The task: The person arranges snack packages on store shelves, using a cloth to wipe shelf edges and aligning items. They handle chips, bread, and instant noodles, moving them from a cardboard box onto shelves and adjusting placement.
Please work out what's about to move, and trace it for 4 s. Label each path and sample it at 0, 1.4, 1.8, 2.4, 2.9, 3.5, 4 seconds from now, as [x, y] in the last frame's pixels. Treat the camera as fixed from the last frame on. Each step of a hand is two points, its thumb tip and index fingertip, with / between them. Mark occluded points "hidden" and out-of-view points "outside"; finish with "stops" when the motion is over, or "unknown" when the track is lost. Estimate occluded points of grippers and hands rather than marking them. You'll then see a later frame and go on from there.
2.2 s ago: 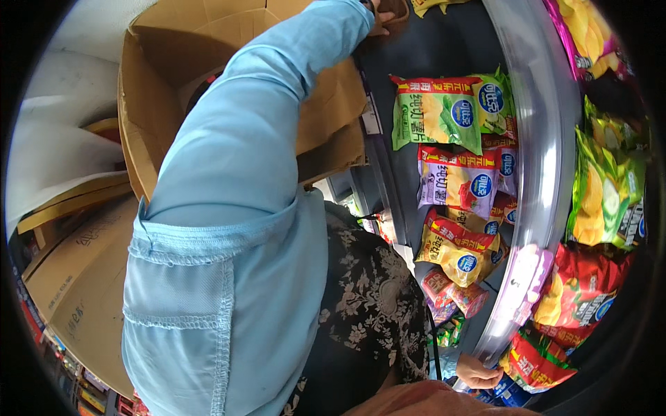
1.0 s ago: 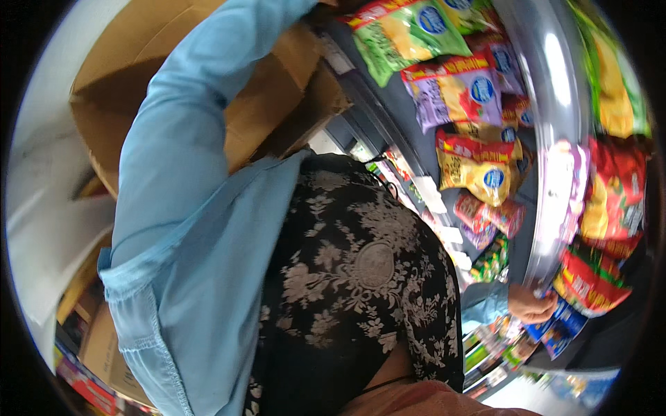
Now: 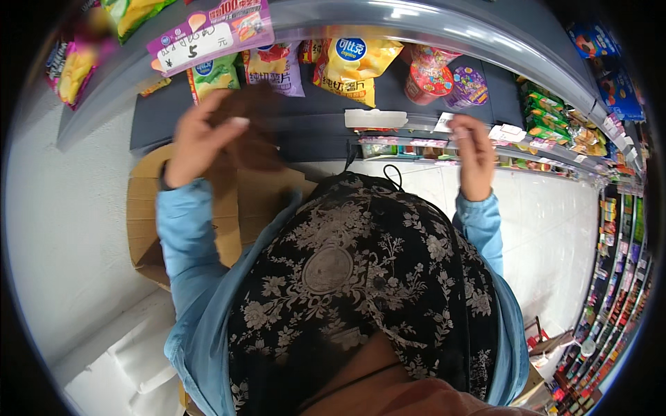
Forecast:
brown cloth: [253, 127] [485, 73] [483, 79] [478, 79] [497, 71] [517, 105] [493, 95]
yellow chip bag: [352, 67] [313, 59] [347, 81] [290, 106] [170, 122] [132, 112] [182, 41]
left hand: [241, 120]/[233, 90] [316, 65]/[291, 45] [341, 88]/[315, 64] [287, 115]/[273, 87] [177, 126]/[165, 114] [126, 110]/[119, 112] [179, 27]/[162, 29]
right hand: [458, 132]/[454, 118] [483, 84]/[490, 77] [355, 115]/[376, 67] [485, 64]/[487, 59] [501, 67]/[513, 67] [547, 102]/[534, 104] [524, 82]/[512, 91]

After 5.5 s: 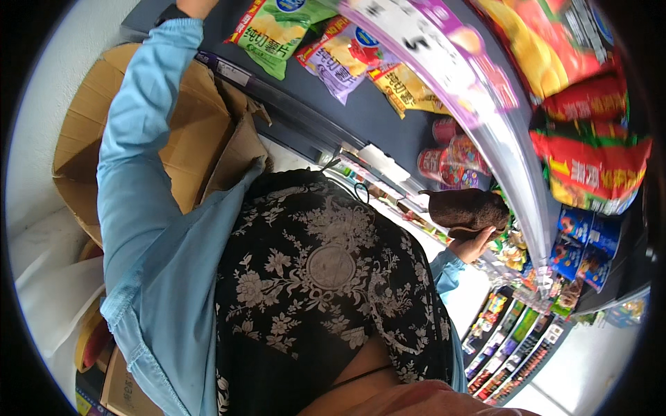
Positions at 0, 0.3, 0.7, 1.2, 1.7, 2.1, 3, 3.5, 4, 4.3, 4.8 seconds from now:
brown cloth: [467, 210] [454, 230] [438, 253] [428, 262] [433, 259] [446, 245] [431, 206] [431, 221] [427, 237] [435, 250] [429, 262]
yellow chip bag: [408, 89] [408, 89] [391, 70] [388, 63] [385, 74] [359, 90] outside outside outside outside outside
yellow chip bag: [447, 119] [447, 119] [447, 119] [447, 119] [447, 119] [447, 119] [447, 119] [447, 119] [447, 119] [447, 119] [409, 107]
left hand: outside [366, 63]/[373, 39] [391, 90]/[388, 53] [392, 83]/[374, 40] [398, 102]/[388, 49] [355, 134]/[361, 58] outside outside outside [295, 51]/[312, 13] [394, 115]/[408, 80]
right hand: [491, 229]/[494, 220] [476, 244]/[479, 233] [454, 264]/[457, 254] [442, 271]/[444, 264] [446, 269]/[450, 260] [460, 255]/[465, 242] [461, 219]/[468, 196] [462, 237]/[471, 215] [458, 246]/[469, 221] [453, 260]/[456, 240] [437, 273]/[440, 263]

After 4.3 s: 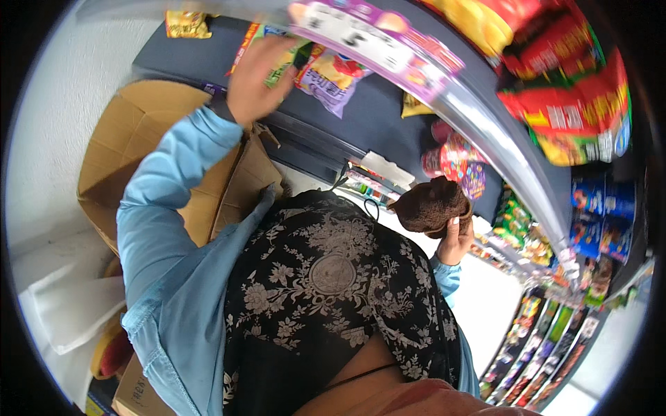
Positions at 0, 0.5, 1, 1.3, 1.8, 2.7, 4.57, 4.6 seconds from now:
brown cloth: [433, 207] [438, 230] [434, 260] [434, 252] [433, 252] [431, 250] [411, 182] [411, 182]
yellow chip bag: [416, 105] [397, 92] [384, 78] [383, 78] [373, 74] [376, 102] [189, 42] [189, 45]
left hand: [287, 67]/[291, 40] [390, 104]/[395, 70] [377, 80]/[381, 67] [382, 83]/[382, 58] [371, 67]/[366, 56] [373, 109]/[396, 76] [202, 17]/outside [201, 19]/outside
right hand: [453, 216]/[456, 200] [451, 239]/[454, 231] [445, 269]/[447, 264] [445, 262]/[447, 256] [444, 261]/[446, 255] [443, 259]/[445, 253] [430, 192]/[438, 173] [430, 192]/[438, 173]

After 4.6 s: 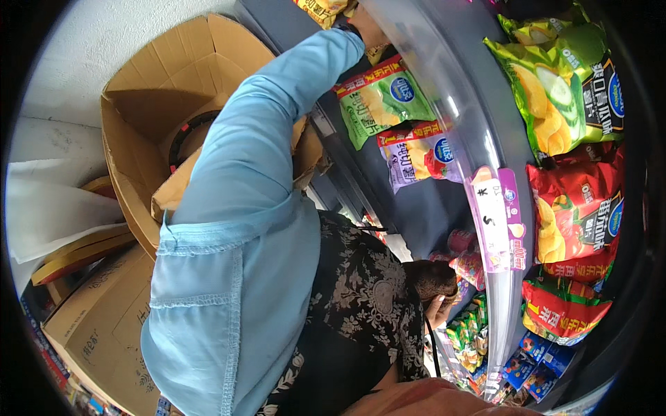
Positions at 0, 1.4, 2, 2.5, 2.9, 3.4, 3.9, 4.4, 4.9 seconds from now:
brown cloth: [430, 280] [468, 305] [482, 234] [495, 286] [488, 279] [494, 313] [496, 322] [497, 304] [495, 322]
left hand: [402, 42]/[404, 3] [418, 193]/[432, 184] [472, 270]/[501, 252] [468, 299]/[511, 269] [498, 259]/[534, 246] [509, 256]/[551, 232] [514, 247]/[556, 224] [513, 254]/[554, 231] [509, 255]/[553, 228]
right hand: [440, 295]/[448, 285] [473, 310]/[496, 308] [459, 275]/[490, 265] [462, 294]/[500, 282] [474, 276]/[496, 283] [496, 300]/[510, 310] [495, 312]/[509, 323] [489, 290]/[506, 303] [494, 314]/[506, 325]

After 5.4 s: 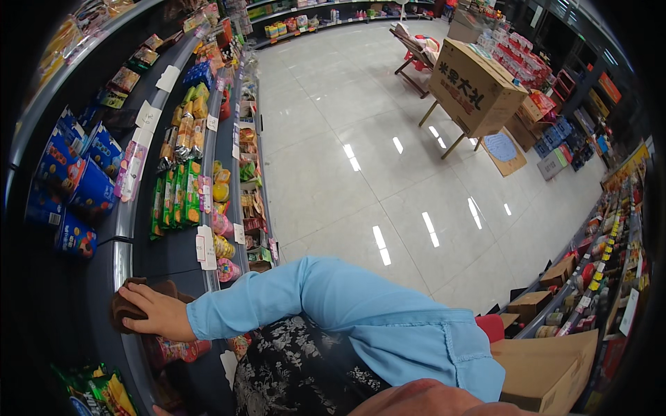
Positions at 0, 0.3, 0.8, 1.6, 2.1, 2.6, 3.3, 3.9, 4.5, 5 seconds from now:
brown cloth: [140, 307] [142, 307] [144, 333] [174, 415] outside outside [23, 246] hidden [31, 230] hidden
left hand: [151, 405]/outside [157, 411]/outside outside outside outside outside unknown
right hand: [154, 324]/[128, 320] [157, 327]/[131, 323] [159, 349]/[133, 346] outside outside outside unknown

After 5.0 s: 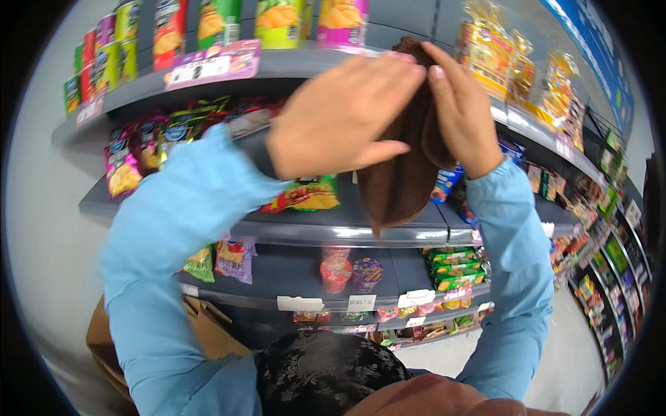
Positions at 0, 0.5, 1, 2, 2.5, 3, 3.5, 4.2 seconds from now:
brown cloth: [404, 146] [368, 89] [281, 87] [192, 97] [189, 86] [130, 101] [116, 113] [77, 129]
left hand: [392, 143]/[411, 68] [385, 96]/[388, 61] [280, 90]/[284, 57] [196, 109]/[194, 68] [213, 103]/[189, 60] [138, 115]/[128, 81] [129, 114]/[118, 91] [83, 126]/[76, 106]
right hand: [430, 71]/[425, 49] [464, 88]/[468, 64] [460, 89]/[466, 64] [348, 96]/[335, 56] [285, 85]/[252, 56] [290, 80]/[259, 53] [294, 81]/[265, 52] [298, 76]/[281, 49]

